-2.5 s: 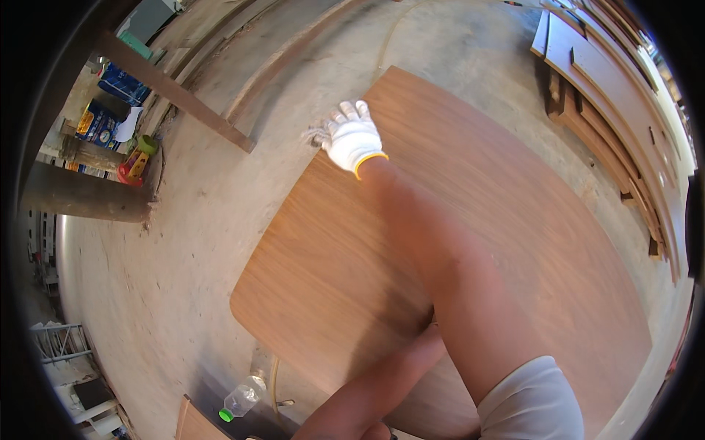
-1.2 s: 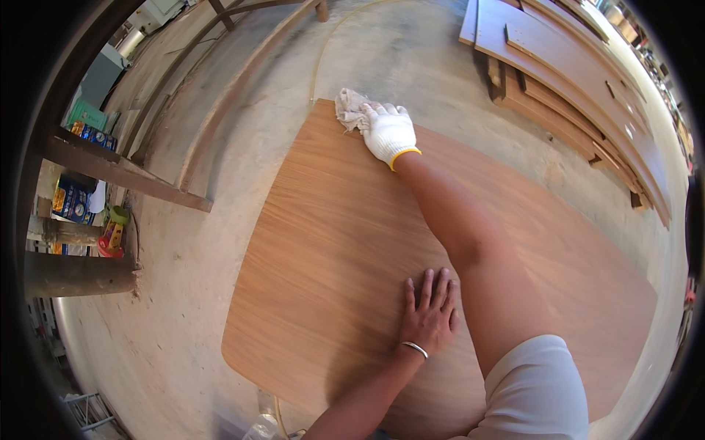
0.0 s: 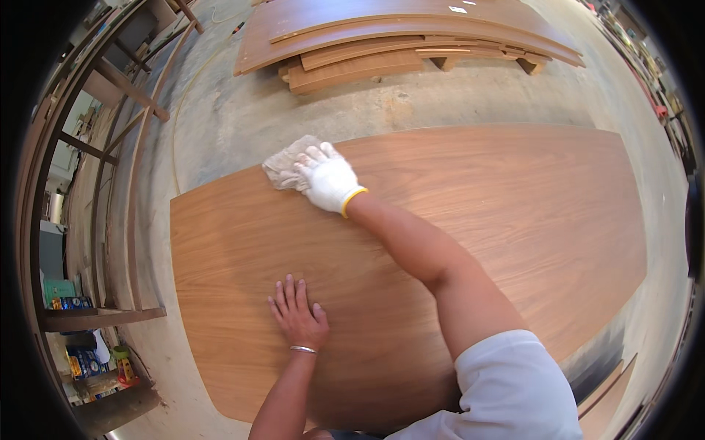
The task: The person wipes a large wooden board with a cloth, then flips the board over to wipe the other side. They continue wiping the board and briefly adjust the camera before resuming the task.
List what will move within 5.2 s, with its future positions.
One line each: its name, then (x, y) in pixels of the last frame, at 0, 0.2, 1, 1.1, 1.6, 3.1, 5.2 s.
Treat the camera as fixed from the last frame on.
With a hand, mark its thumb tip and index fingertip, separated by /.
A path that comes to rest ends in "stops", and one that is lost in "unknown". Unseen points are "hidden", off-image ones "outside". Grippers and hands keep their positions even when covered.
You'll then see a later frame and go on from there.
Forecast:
beige wiping cloth: (291, 163) (411, 122) (531, 123) (515, 121) (415, 125) (443, 382) (624, 324)
left hand: (312, 307)/(296, 281) (307, 308)/(291, 283) (306, 307)/(291, 282) (305, 308)/(289, 283) (299, 309)/(285, 284) (284, 276)/(276, 255) (504, 311)/(513, 284)
right hand: (305, 176)/(303, 165) (418, 128)/(415, 122) (522, 135)/(527, 125) (506, 131)/(509, 119) (423, 135)/(415, 127) (450, 395)/(450, 386) (612, 334)/(615, 323)

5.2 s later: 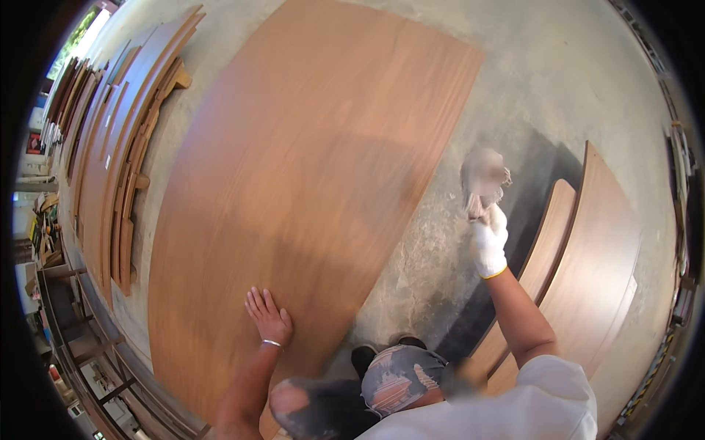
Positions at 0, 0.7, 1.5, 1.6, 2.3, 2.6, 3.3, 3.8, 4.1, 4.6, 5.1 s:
beige wiping cloth: (484, 180) (412, 154) (456, 57) (450, 65) (454, 56) (451, 55) (368, 25) (281, 13) (299, 13) (333, 13) (430, 41)
left hand: (282, 309)/(263, 289) (310, 250)/(292, 227) (292, 248)/(267, 227) (294, 241)/(267, 221) (324, 195)/(299, 172) (333, 184)/(311, 158) (327, 123)/(311, 106) (334, 114)/(317, 94) (330, 112)/(314, 94) (334, 110)/(319, 90) (332, 108)/(319, 90)
right hand: (461, 218)/(456, 198) (416, 188)/(413, 159) (449, 76)/(448, 61) (449, 83)/(446, 69) (459, 75)/(459, 60) (457, 72)/(458, 56) (381, 39)/(376, 25) (290, 18)/(285, 13) (310, 22)/(303, 16) (344, 22)/(339, 14) (439, 50)/(432, 38)

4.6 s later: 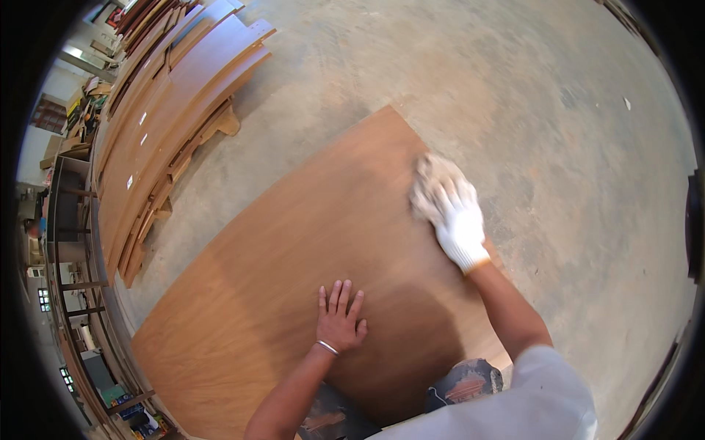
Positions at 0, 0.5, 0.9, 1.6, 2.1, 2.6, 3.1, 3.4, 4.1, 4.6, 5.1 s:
beige wiping cloth: (434, 184) (508, 289) (429, 175) (447, 227) (449, 204) (458, 236) (496, 301) (496, 303) (501, 322) (504, 346) (506, 322)
left hand: (363, 321)/(360, 292) (360, 322)/(359, 294) (350, 311)/(349, 285) unknown
right hand: (439, 209)/(440, 190) (506, 309)/(513, 287) (435, 203)/(439, 184) (446, 256)/(456, 235) (437, 231)/(446, 212) (453, 261)/(460, 242) (486, 327)/(500, 308) (492, 329)/(504, 307) (495, 344)/(511, 324) (499, 363)/(505, 354) (497, 342)/(510, 324)

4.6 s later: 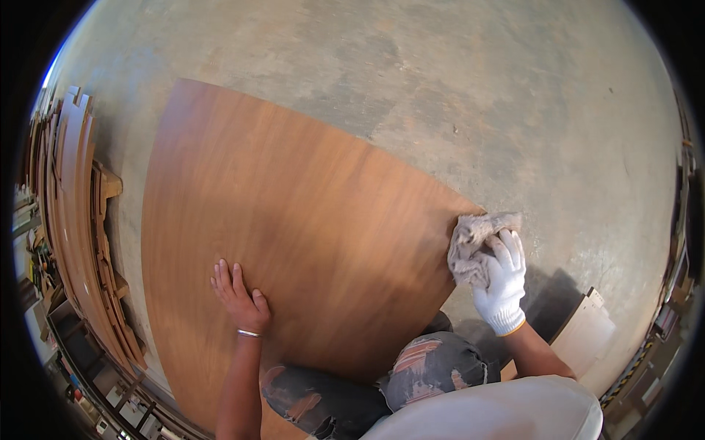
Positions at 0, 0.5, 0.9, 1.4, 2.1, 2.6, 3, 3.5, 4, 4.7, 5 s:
beige wiping cloth: (477, 246) (466, 211) (470, 226) (264, 110) (278, 126) (317, 141) (323, 149) (225, 92) (406, 186) (436, 197) (261, 113)
right hand: (480, 272)/(484, 257) (468, 243)/(473, 211) (462, 247)/(472, 222) (282, 126)/(277, 102) (292, 156)/(285, 126) (330, 175)/(321, 142) (332, 188)/(321, 153) (225, 117)/(226, 98) (412, 215)/(412, 183) (440, 230)/(445, 200) (266, 139)/(269, 115)

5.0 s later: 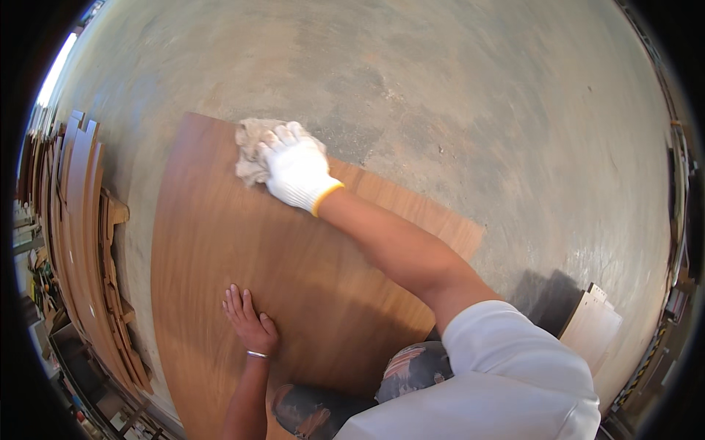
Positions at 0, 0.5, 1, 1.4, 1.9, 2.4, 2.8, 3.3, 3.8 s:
beige wiping cloth: (260, 148) (437, 224) (274, 160) (444, 227) (456, 243) (417, 213) (244, 146) (220, 265) (185, 216)
left hand: (262, 313)/(245, 290) (259, 315)/(242, 293) (257, 314)/(239, 291) (255, 317)/(238, 294) (258, 315)/(239, 293) (259, 315)/(242, 293) (263, 315)/(245, 291) (272, 311)/(257, 300) (274, 313)/(258, 290)
right hand: (266, 173)/(267, 151) (446, 252)/(446, 223) (284, 179)/(283, 159) (454, 252)/(452, 228) (454, 271)/(458, 239) (427, 242)/(426, 211) (251, 165)/(245, 142) (238, 292)/(221, 274) (201, 237)/(185, 225)

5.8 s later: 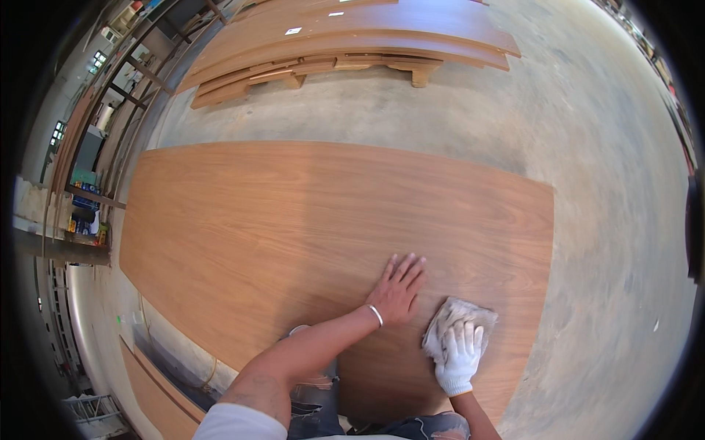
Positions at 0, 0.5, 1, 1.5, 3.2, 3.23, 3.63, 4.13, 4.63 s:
beige wiping cloth: (456, 326) (456, 330) (459, 326) (461, 319) (319, 343) (319, 343) (295, 295) (197, 201) (197, 201)
small metal blade tool: hidden hidden hidden hidden (163, 327) (163, 327) (163, 327) (167, 336) (174, 349)
left hand: (417, 295)/(424, 270) (384, 162)/(370, 142) (386, 161)/(372, 142) (276, 292)/(270, 272) (203, 402)/(207, 402) (199, 388)/(202, 389) (164, 342)/(164, 337) (167, 333)/(168, 330) (158, 348)/(157, 338)
right hand: (447, 346)/(458, 324) (441, 356)/(449, 333) (443, 354)/(451, 331) (449, 347)/(455, 324) (316, 379)/(318, 380) (319, 374)/(322, 375) (294, 301)/(300, 297) (181, 321)/(178, 304) (161, 343)/(161, 344)

